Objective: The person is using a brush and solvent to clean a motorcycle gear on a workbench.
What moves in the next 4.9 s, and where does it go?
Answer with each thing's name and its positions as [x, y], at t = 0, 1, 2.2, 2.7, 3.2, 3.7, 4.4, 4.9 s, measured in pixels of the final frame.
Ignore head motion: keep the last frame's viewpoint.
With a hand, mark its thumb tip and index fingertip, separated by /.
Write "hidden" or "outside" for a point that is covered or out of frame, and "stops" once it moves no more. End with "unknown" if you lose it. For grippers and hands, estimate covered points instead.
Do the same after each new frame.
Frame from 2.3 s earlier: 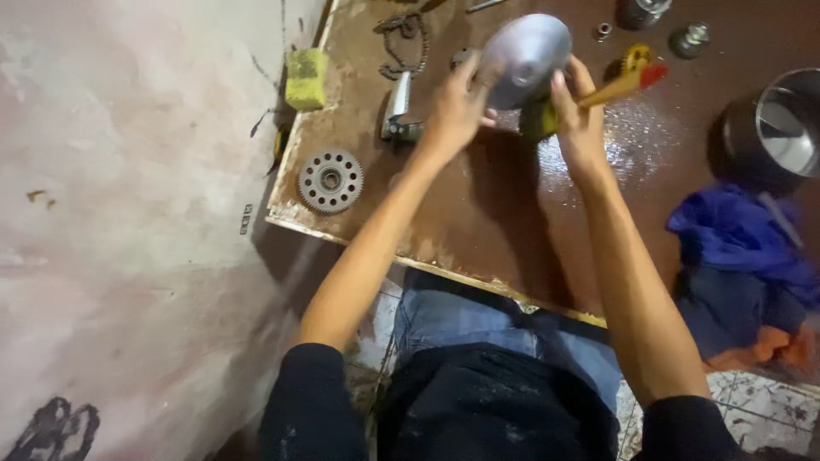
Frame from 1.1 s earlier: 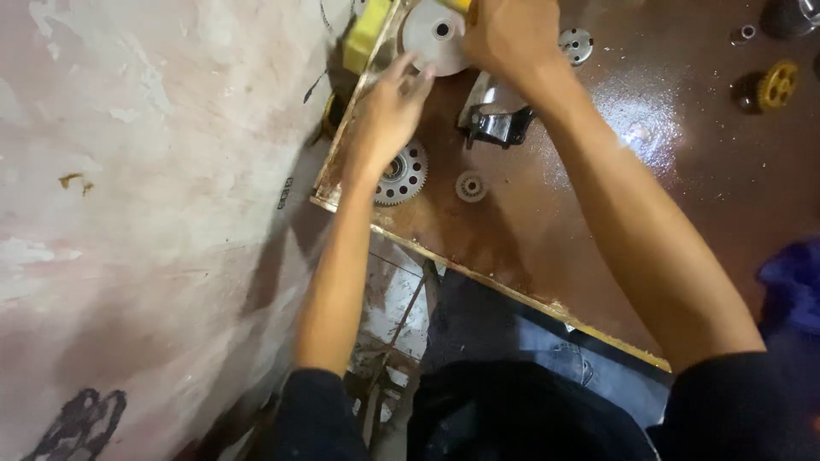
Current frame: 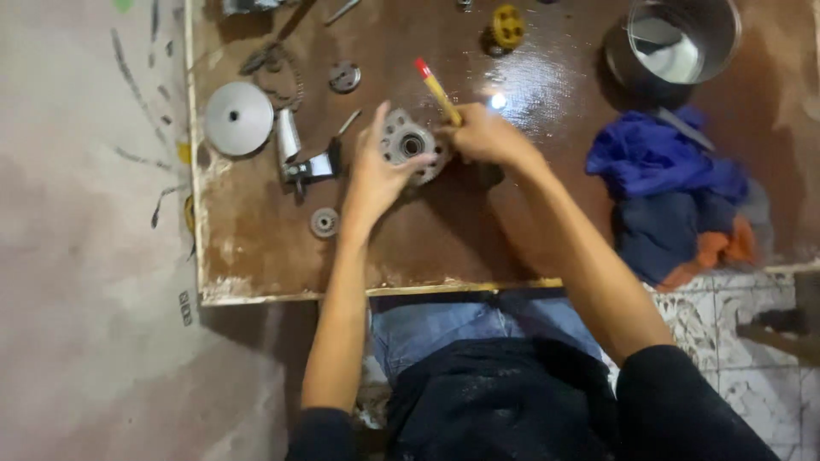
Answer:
large silver gear with holes: [413, 147] [496, 119] [492, 117] stops
yellow paintbrush with red tip: [445, 102] [756, 27] [533, 148] [526, 152] [524, 145] [539, 149] [561, 134] [554, 124]
left hand: [429, 156]/[384, 106] [462, 103]/[494, 82] [464, 93]/[500, 67] [461, 94]/[493, 71] [462, 92]/[495, 71] [456, 95]/[487, 68] stops
right hand: [435, 133]/[441, 133] [751, 10]/[713, 37] [517, 125]/[517, 113] [508, 129]/[510, 114] [503, 124]/[501, 107] [516, 132]/[509, 122] [530, 116]/[525, 118] [525, 108]/[522, 96]

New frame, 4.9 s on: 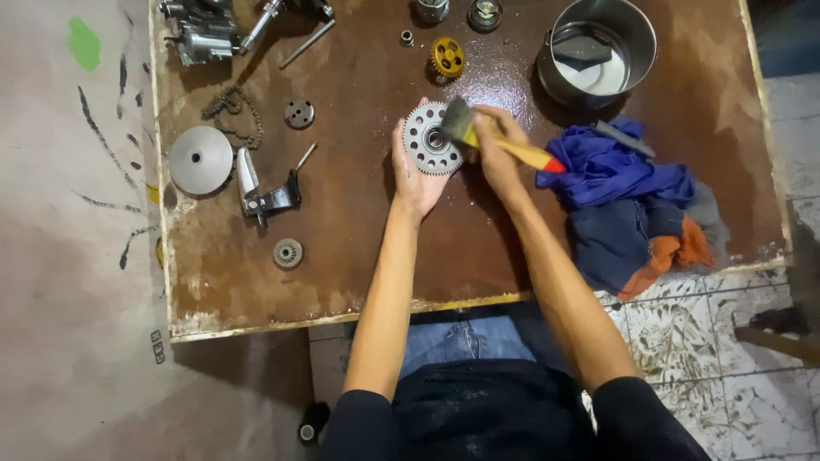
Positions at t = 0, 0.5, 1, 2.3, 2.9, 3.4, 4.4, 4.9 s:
right hand: [469, 129]/[467, 119] [473, 129]/[471, 118] [470, 132]/[468, 115] [474, 136]/[472, 127] [472, 141]/[470, 141] [475, 134]/[475, 135] [459, 139]/[457, 126] [465, 137]/[462, 121]

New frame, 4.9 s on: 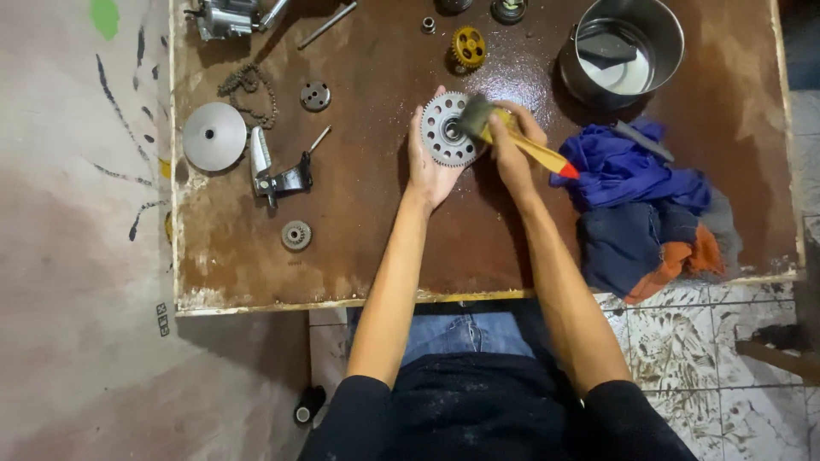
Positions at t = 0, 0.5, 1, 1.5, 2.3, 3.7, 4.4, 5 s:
large silver gear with holes: [452, 129] [452, 126] [448, 126] [449, 123] [448, 117] [450, 117] [446, 112] [451, 117]
yellow paintbrush with red tip: [518, 140] [511, 141] [505, 141] [504, 149] [506, 140] [510, 132] [497, 143] [516, 133]
right hand: [486, 124]/[485, 107] [483, 125]/[482, 110] [480, 128]/[480, 110] [476, 133]/[475, 119] [479, 124]/[479, 115] [481, 116]/[478, 109] [468, 127]/[462, 117] [482, 116]/[483, 103]

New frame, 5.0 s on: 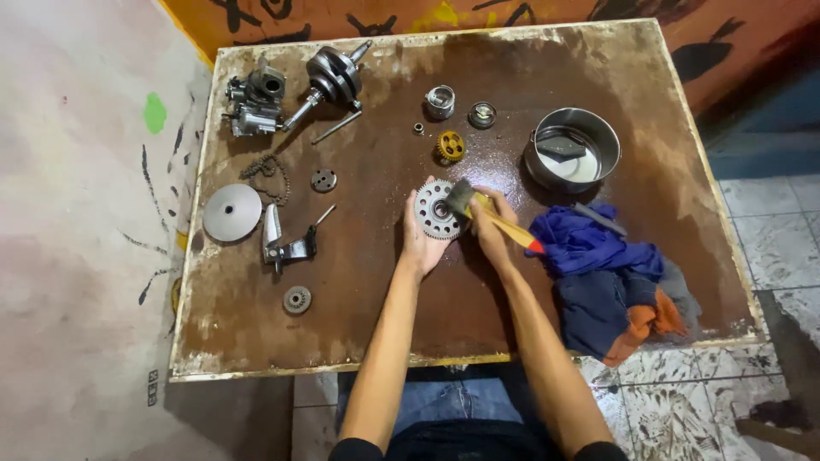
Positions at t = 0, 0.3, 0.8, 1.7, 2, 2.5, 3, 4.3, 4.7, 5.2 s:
yellow paintbrush with red tip: [493, 220] [483, 227] [484, 221] [469, 219] [469, 214] [476, 242] [481, 247] [610, 144] [595, 151] [458, 240]
left hand: [408, 192]/[433, 175] [407, 195]/[432, 177] [410, 193]/[433, 175] [416, 197]/[441, 184] [414, 198]/[442, 195] [412, 196]/[433, 177] [411, 197]/[431, 177] [421, 194]/[440, 175] [420, 196]/[436, 178] [411, 198]/[430, 179]
right hand: [466, 207]/[465, 198] [456, 218]/[454, 203] [461, 211]/[460, 199] [446, 209]/[439, 195] [443, 204]/[437, 189] [450, 231]/[444, 216] [457, 234]/[451, 222] [591, 146]/[599, 141] [575, 153]/[576, 153] [439, 226]/[437, 211]

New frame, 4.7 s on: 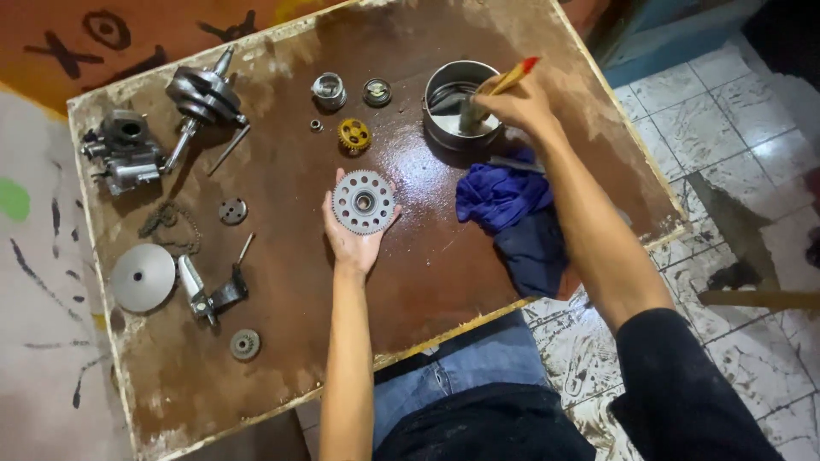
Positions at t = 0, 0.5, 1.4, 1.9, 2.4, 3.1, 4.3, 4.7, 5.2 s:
yellow paintbrush with red tip: [496, 90] [382, 227] [412, 200] [421, 191] [421, 191] [422, 202] stops
right hand: [477, 98]/[479, 97] [358, 219]/[351, 203] [379, 200]/[372, 184] [388, 193]/[382, 183] [390, 189]/[386, 185] [390, 197]/[386, 187] stops

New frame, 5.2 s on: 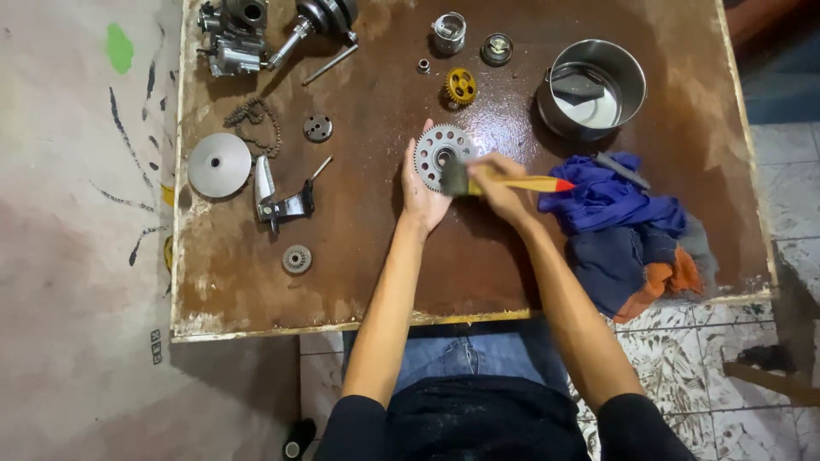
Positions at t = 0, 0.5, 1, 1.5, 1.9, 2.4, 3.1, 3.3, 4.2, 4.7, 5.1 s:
yellow paintbrush with red tip: [505, 183] [500, 184] [509, 180] [498, 167] [498, 149] [490, 167] [509, 184] [504, 191] [516, 172] [518, 175] [513, 182]
right hand: [476, 163]/[478, 158] [471, 167]/[476, 163] [476, 165]/[478, 159] [468, 151]/[467, 141] [467, 137]/[466, 126] [459, 155]/[461, 141] [479, 172]/[481, 166] [472, 178]/[471, 171] [485, 160]/[488, 149] [485, 160]/[494, 156] [482, 166]/[491, 161]

